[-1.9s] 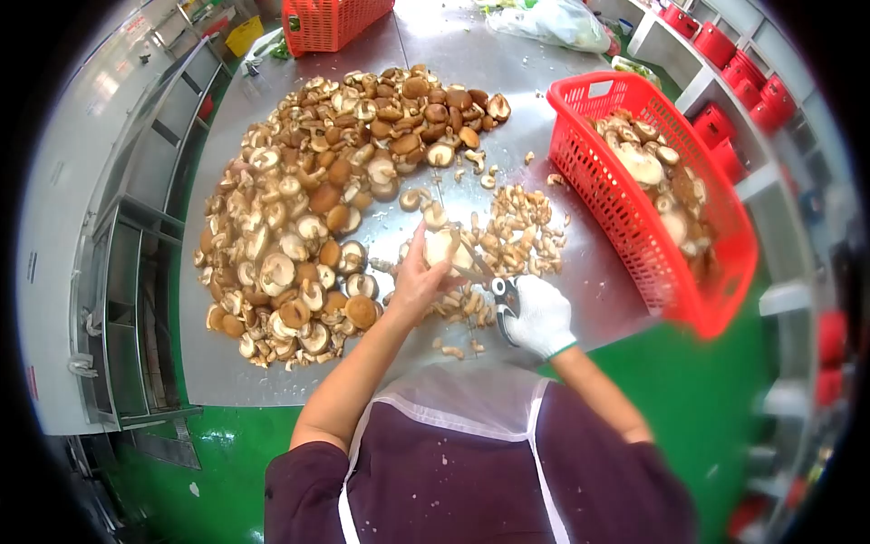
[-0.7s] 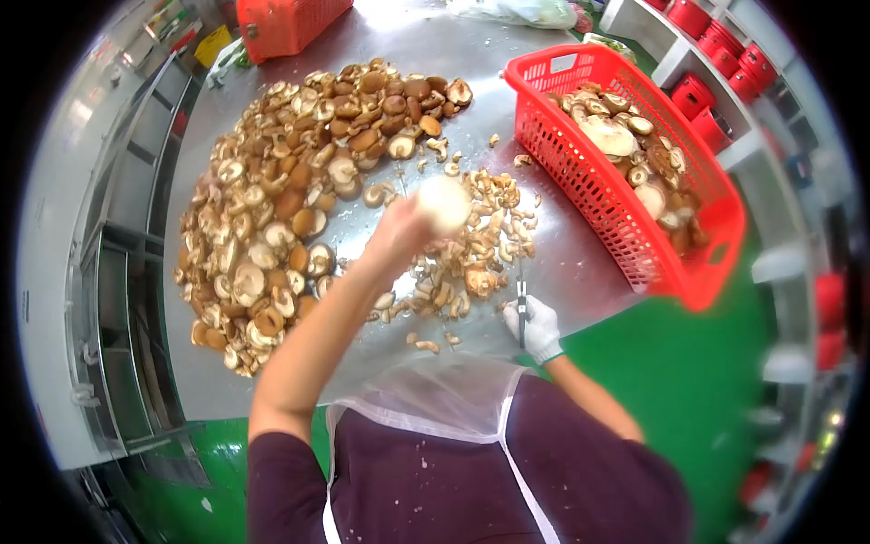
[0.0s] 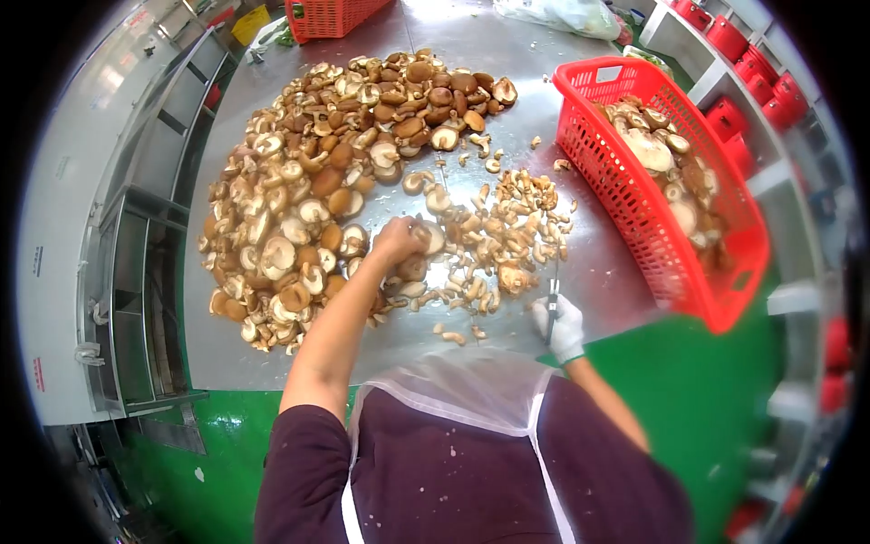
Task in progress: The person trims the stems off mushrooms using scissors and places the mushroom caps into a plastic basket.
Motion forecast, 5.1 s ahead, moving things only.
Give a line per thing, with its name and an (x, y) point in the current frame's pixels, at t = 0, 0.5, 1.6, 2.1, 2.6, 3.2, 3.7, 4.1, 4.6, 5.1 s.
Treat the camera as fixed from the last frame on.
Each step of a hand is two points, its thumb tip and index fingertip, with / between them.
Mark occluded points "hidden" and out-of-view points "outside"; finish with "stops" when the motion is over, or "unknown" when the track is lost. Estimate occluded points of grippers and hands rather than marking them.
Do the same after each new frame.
scissors: (553, 294) (502, 292) (495, 295) (563, 277) (563, 295) (556, 299) (512, 289) (500, 289) (506, 299) (550, 302)
broad brown mushroom: (427, 239) (452, 253) (459, 271) (444, 269) (667, 96) hidden hidden hidden hidden hidden
small pale mushroom: (438, 200) (438, 200) (438, 200) (438, 200) (440, 201) (443, 203) (444, 235) (447, 256) (456, 259) (649, 121)
left hand: (424, 248)/(419, 230) (446, 262)/(453, 247) (454, 281)/(467, 271) (435, 272)/(449, 268) (513, 120)/(509, 115) (456, 201)/(442, 206) (444, 241)/(447, 232) (455, 261)/(464, 255) (447, 264)/(453, 247) (529, 130)/(517, 111)
right hand: (536, 307)/(539, 307) (511, 308)/(524, 298) (509, 310)/(526, 308) (541, 287)/(542, 293) (543, 305)/(547, 305) (542, 306)/(546, 306) (513, 307)/(524, 300) (511, 309)/(525, 308) (499, 311)/(513, 317) (533, 313)/(537, 311)

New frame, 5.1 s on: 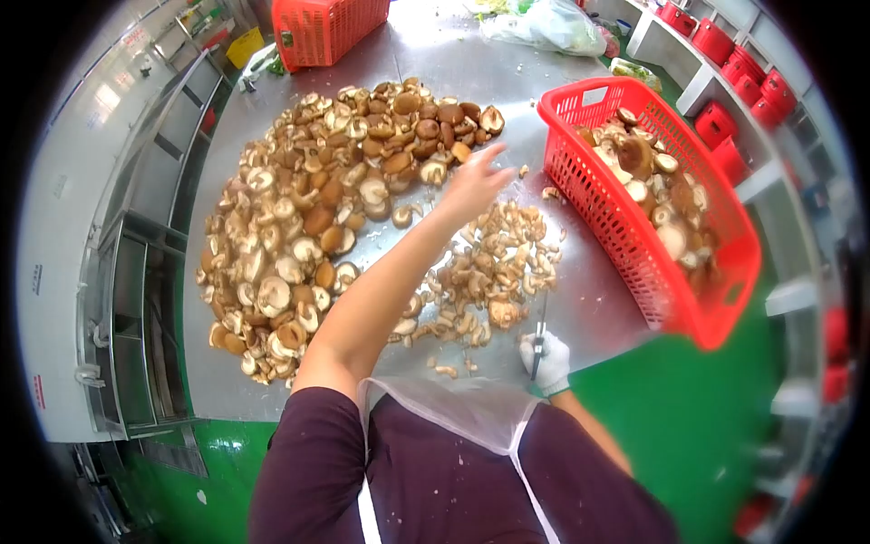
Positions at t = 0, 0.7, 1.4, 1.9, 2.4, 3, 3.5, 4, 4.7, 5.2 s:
scissors: (540, 333) (533, 327) (470, 331) (469, 336) (535, 325) (511, 330) (490, 344) (449, 347) (475, 336) (546, 325)
small mushroom with curved stem: (402, 216) (407, 264) (432, 292) (427, 298) hidden hidden hidden hidden hidden hidden
round brown mushroom: (355, 332) (355, 332) (355, 332) (355, 332) (356, 332) (358, 332) (358, 314) (393, 306) (423, 307) (626, 137)
left hand: (513, 168)/(500, 147) (408, 263)/(410, 250) (433, 303)/(434, 282) (424, 305)/(427, 286) (564, 93)/(532, 83) (367, 340)/(339, 319) (355, 319)/(352, 287) (396, 325)/(387, 285) (415, 307)/(417, 283) (531, 113)/(533, 112)
right hand: (523, 345)/(527, 343) (516, 339)/(524, 340) (478, 353)/(496, 352) (478, 354)/(492, 356) (523, 341)/(532, 345) (500, 346)/(505, 339) (486, 357)/(494, 342) (456, 369)/(476, 369) (475, 355)/(488, 352) (532, 339)/(535, 336)

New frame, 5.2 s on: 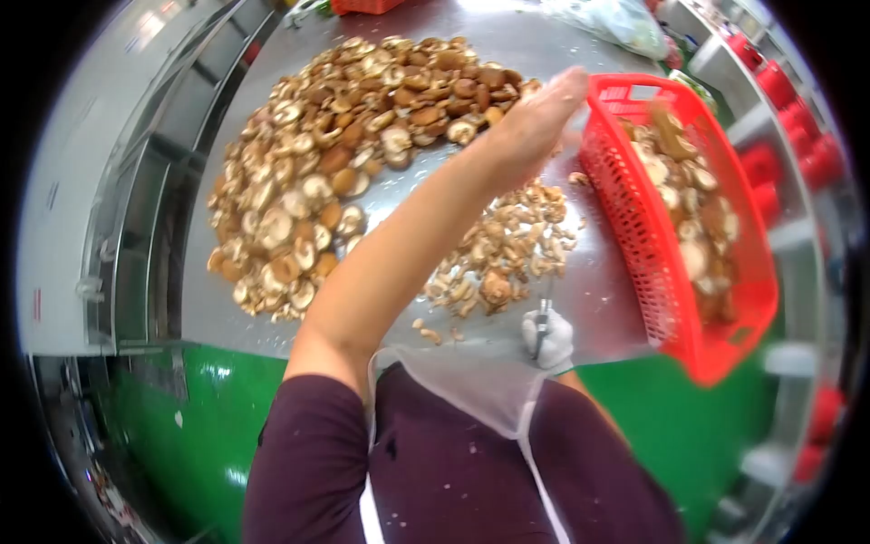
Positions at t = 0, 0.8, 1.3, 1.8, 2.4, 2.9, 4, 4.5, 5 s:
scissors: (544, 311) (522, 296) (487, 291) (487, 297) (542, 310) (538, 307) (516, 295) (499, 302) (561, 311)
dark-rimmed mushroom: (363, 245) (381, 233) (448, 254) (451, 267) hidden hidden hidden hidden hidden
small round mushroom: (407, 259) (407, 259) (407, 259) (407, 259) (408, 258) (410, 256) (459, 287) (451, 282) (675, 162)
left hand: (564, 78)/(570, 83) (389, 236)/(372, 227) (441, 269)/(453, 241) (445, 276)/(457, 256) (595, 117)/(590, 96) (413, 268)/(404, 243) (446, 295)/(464, 271) (438, 287)/(455, 267) (649, 153)/(649, 149)
right hand: (525, 323)/(530, 321) (509, 310)/(520, 303) (497, 314)/(509, 307) (496, 318)/(510, 324) (523, 324)/(529, 324) (518, 323)/(525, 320) (542, 306)/(551, 295) (515, 323)/(529, 318) (534, 326)/(536, 326)

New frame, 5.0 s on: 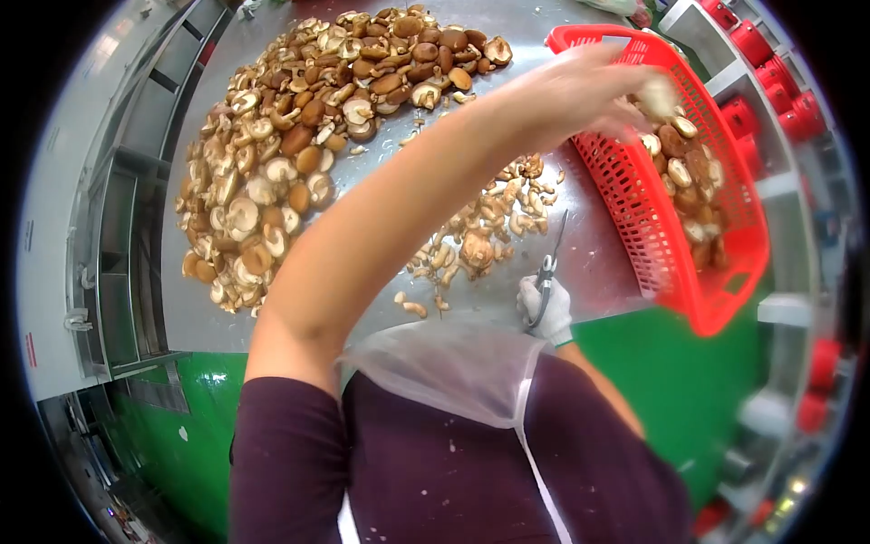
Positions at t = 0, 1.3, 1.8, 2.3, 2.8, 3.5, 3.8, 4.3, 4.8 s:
scissors: (548, 268) (535, 261) (535, 261) (533, 264) (535, 270) (529, 259) (478, 270) (463, 266) (465, 271)
small cream and brown mushroom: (330, 259) (330, 259) (330, 259) (330, 259) (337, 254) (349, 246) (384, 231) (410, 234) (415, 237)
left hand: (629, 86)/(627, 85) (350, 229)/(358, 230) (395, 272)/(397, 267) (417, 243)/(409, 223) (474, 42)/(471, 40) (348, 255)/(331, 244) (388, 239)/(378, 233) (414, 244)/(424, 240) (414, 248)/(422, 239)
right hand: (522, 286)/(523, 286) (512, 280)/(514, 279) (512, 280)/(513, 279) (511, 282)/(515, 281) (514, 284)/(516, 282) (506, 277)/(509, 277) (482, 286)/(493, 275) (476, 288)/(492, 282) (475, 288)/(490, 290)

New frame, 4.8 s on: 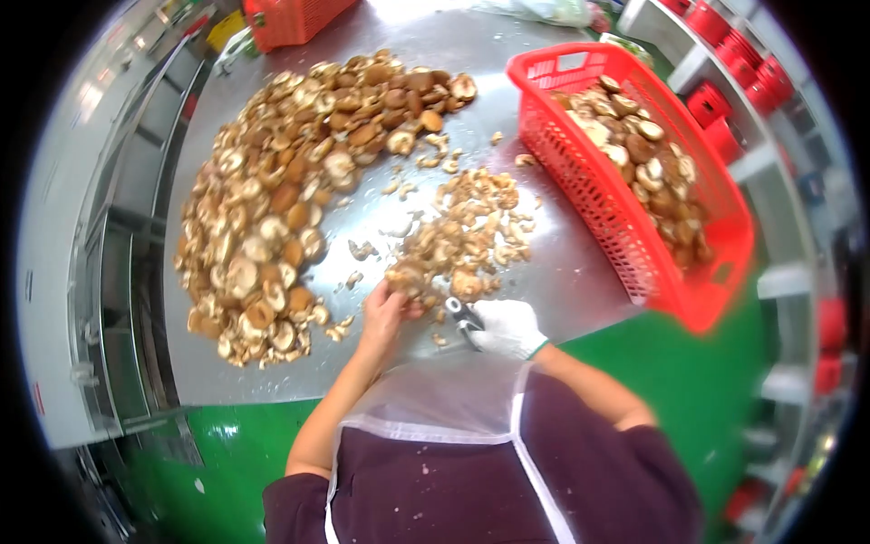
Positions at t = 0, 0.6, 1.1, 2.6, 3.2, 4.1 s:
scissors: (455, 307) (471, 318) (541, 301) hidden hidden hidden
small cream and brown mushroom: (405, 282) (438, 291) (438, 272) hidden hidden hidden
left hand: (406, 291)/(412, 282) (416, 264)/(427, 270) (425, 245)/(438, 250) (280, 309)/(268, 305) (291, 286)/(283, 287) (376, 323)/(364, 301)
right hand: (467, 322)/(482, 322) (493, 338)/(503, 332) (544, 313)/(548, 315) (501, 258)/(505, 258) (370, 251)/(378, 245) (378, 277)/(386, 267)

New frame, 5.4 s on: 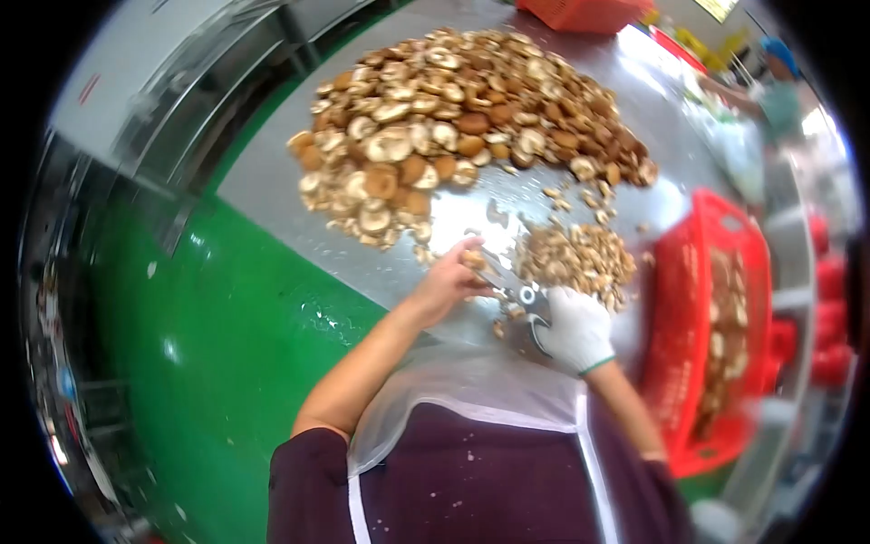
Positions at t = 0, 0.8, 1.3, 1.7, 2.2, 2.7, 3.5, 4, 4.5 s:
scissors: (527, 295) (541, 306) (555, 325) (590, 353) (590, 346) (565, 337) (552, 308) (577, 332) (584, 346)
small tan mushroom: (472, 258) (503, 265) (517, 282) hidden hidden hidden hidden hidden hidden
golden brown mushroom: (416, 203) (416, 203) (416, 203) (416, 203) (449, 206) (492, 211) (533, 268) (522, 263) (743, 289)
left hand: (472, 276)/(483, 240) (498, 276)/(516, 252) (509, 279)/(527, 270) (702, 290)/(700, 264) (428, 220)/(431, 205) (481, 186)/(500, 205) (530, 231)/(543, 262) (513, 245)/(522, 259) (669, 192)/(661, 179)
right hand: (538, 314)/(556, 309) (549, 331)/(566, 327) (544, 341)/(552, 347) (572, 353)/(571, 359) (567, 348)/(566, 352) (552, 340)/(565, 335) (560, 334)/(572, 335) (561, 345)/(565, 362) (563, 352)/(558, 360)

